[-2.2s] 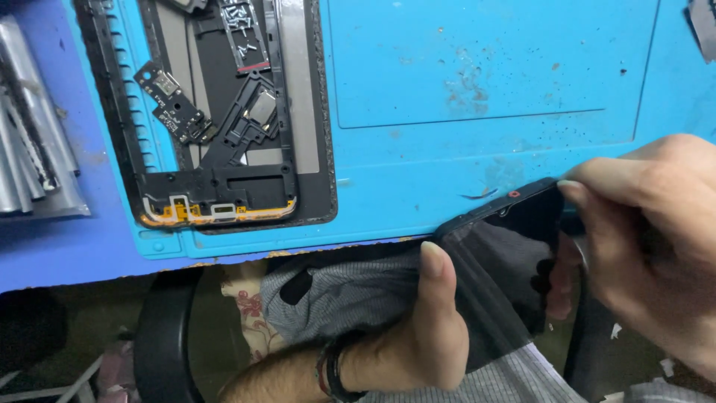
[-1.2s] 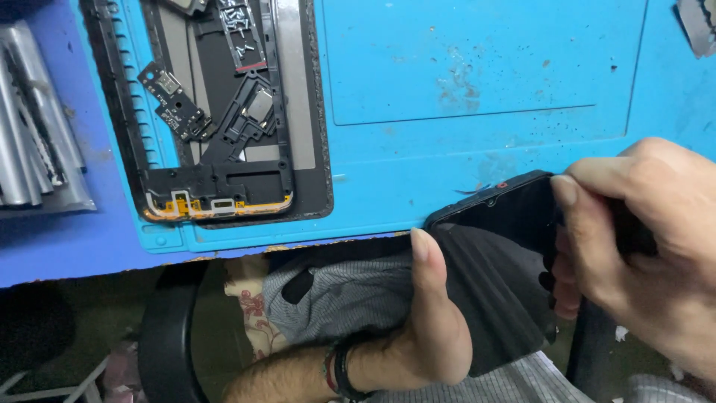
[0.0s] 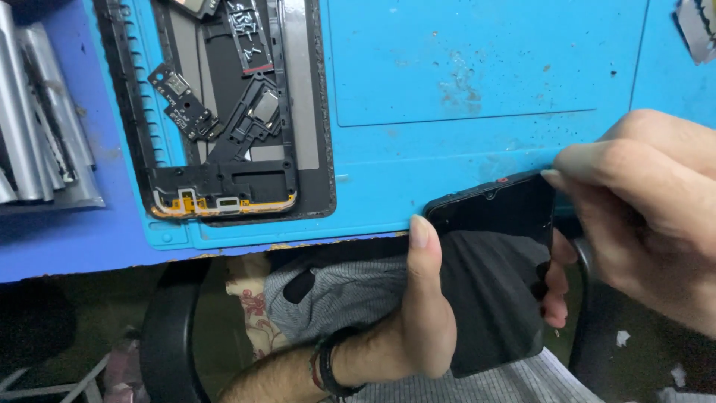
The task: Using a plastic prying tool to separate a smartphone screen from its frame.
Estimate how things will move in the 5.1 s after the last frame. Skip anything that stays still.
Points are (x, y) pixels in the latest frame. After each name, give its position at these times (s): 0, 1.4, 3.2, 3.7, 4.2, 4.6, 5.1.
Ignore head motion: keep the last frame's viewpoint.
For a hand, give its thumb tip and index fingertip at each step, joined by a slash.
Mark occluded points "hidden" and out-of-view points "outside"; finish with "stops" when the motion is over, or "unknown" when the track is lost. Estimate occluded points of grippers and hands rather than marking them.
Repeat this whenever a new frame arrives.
black smartphone: (492, 272) (485, 279) (490, 259) (498, 256) (505, 253) (501, 318) (505, 328)
thin blue plastic prying strip: hidden (548, 154) (622, 114) stops
clear plastic spray bottle: hidden hidden hidden outside hidden outside (640, 223)
left hand: (412, 224)/(566, 271) (416, 187)/(563, 265) (422, 164)/(558, 252) unknown
right hand: (558, 162)/(564, 175) (578, 150)/(549, 147) unknown

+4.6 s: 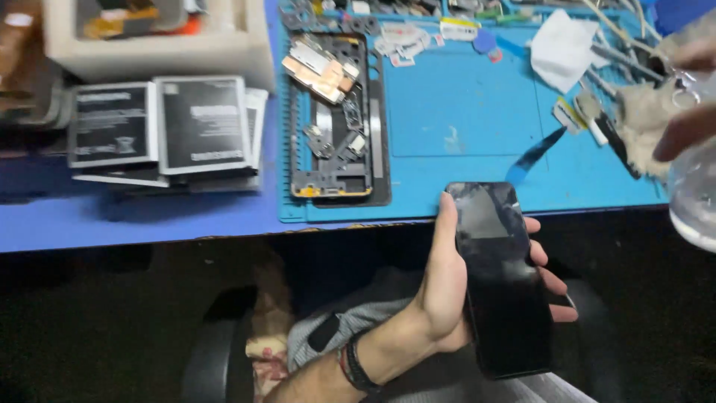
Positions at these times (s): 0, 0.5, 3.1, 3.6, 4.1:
black smartphone: (500, 278) (504, 282) hidden (523, 242) (521, 261)
clear plastic spray bottle: (694, 168) (579, 233) hidden outside outside
left hand: (442, 189)/(539, 228) (446, 204)/(544, 236) unknown
right hand: (650, 196)/(649, 154) (564, 254)/(561, 199) unknown

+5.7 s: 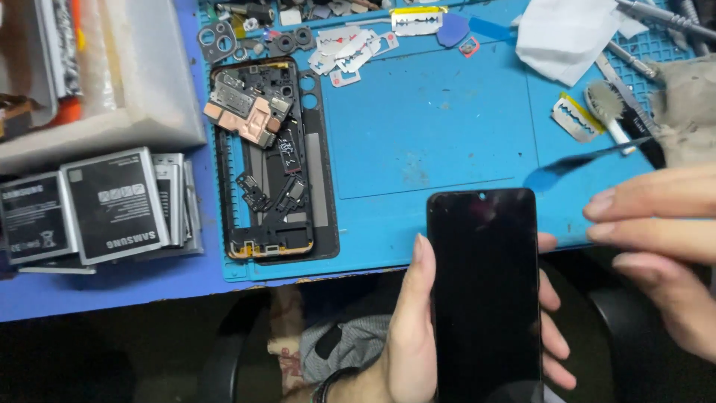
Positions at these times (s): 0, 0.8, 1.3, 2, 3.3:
black smartphone: (487, 305) (463, 297) (461, 302) (469, 306) (488, 309)
thin blue plastic prying strip: (582, 161) (609, 212) (615, 223) (584, 220) (569, 242)
left hand: (420, 237)/(552, 240) (416, 239)/(524, 276) (415, 241)/(520, 275) (415, 258)/(526, 278) (425, 288)/(545, 333)

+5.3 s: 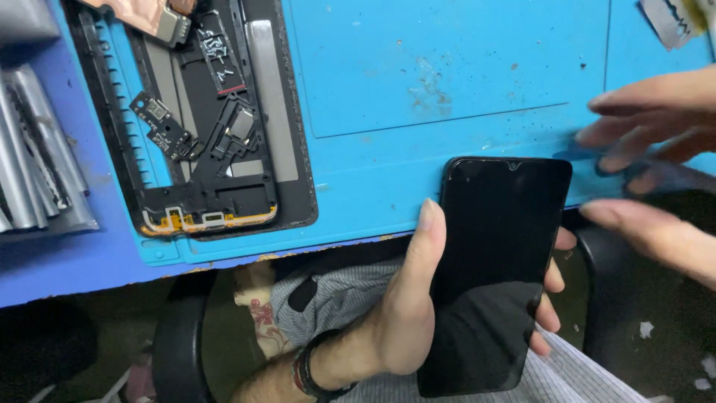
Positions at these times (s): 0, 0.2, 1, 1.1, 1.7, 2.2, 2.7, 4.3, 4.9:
black smartphone: (492, 275) (494, 273) (494, 274) (495, 275) (496, 273) (505, 270) (496, 271) (493, 246) (495, 273)
thin blue plastic prying strip: (649, 171) (658, 150) (581, 150) (581, 152) (640, 172) (638, 175) (627, 170) hidden hidden
left hand: (429, 198)/(564, 241) (430, 194)/(564, 239) (428, 206)/(561, 248) (428, 207)/(560, 252) (434, 206)/(561, 243) (433, 240)/(564, 264) (437, 210)/(566, 245) (433, 184)/(559, 241) (437, 197)/(563, 245)
right hand: (626, 179)/(594, 164) (579, 177)/(574, 141) (569, 165)/(576, 162) (570, 161)/(582, 171) (586, 155)/(584, 178) (584, 163)/(579, 181) (586, 161)/(576, 164) (561, 162)/(569, 141) (589, 169)/(584, 163)

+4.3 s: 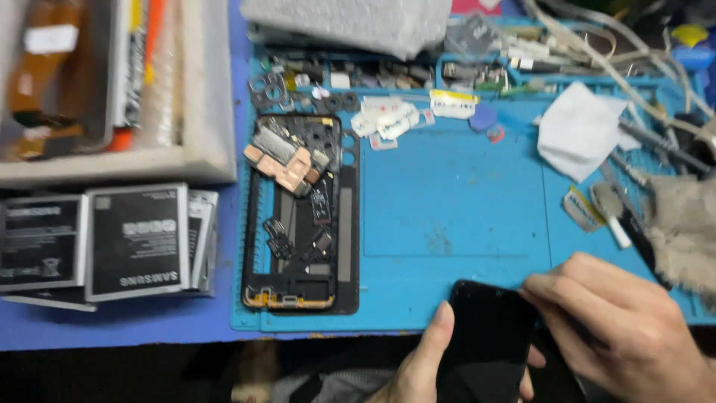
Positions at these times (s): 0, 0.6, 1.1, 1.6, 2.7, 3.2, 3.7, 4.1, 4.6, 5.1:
black smartphone: (484, 358) (488, 384) (488, 378) (485, 376) (489, 375) (490, 372) (490, 371) (484, 374) stops
left hand: (441, 303)/(534, 362) (443, 313)/(541, 368) (444, 310)/(542, 361) (445, 307)/(539, 366) (448, 310)/(538, 369) (449, 308)/(546, 364) (449, 307)/(539, 379) (445, 308)/(542, 364) stops
right hand: (527, 301)/(530, 287) (551, 308)/(549, 304) (551, 304)/(539, 289) (549, 300)/(535, 291) (538, 306)/(520, 286) (576, 305)/(562, 301) (628, 318)/(639, 324) (546, 322)/(532, 295) (544, 297)/(523, 290) (549, 293)/(525, 289)

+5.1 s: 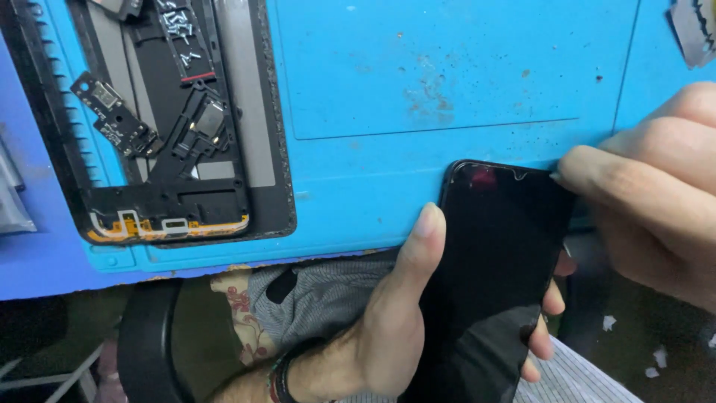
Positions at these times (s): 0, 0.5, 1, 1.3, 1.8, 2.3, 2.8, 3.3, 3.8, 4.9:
right hand: (599, 167)/(560, 163) (588, 168)/(560, 172) (557, 188)/(548, 161) (592, 170)/(560, 160) (564, 165)/(556, 170) (560, 174)/(549, 164) (591, 171)/(570, 167) (533, 178)/(542, 170) (596, 180)/(575, 167) (574, 178)/(552, 165)

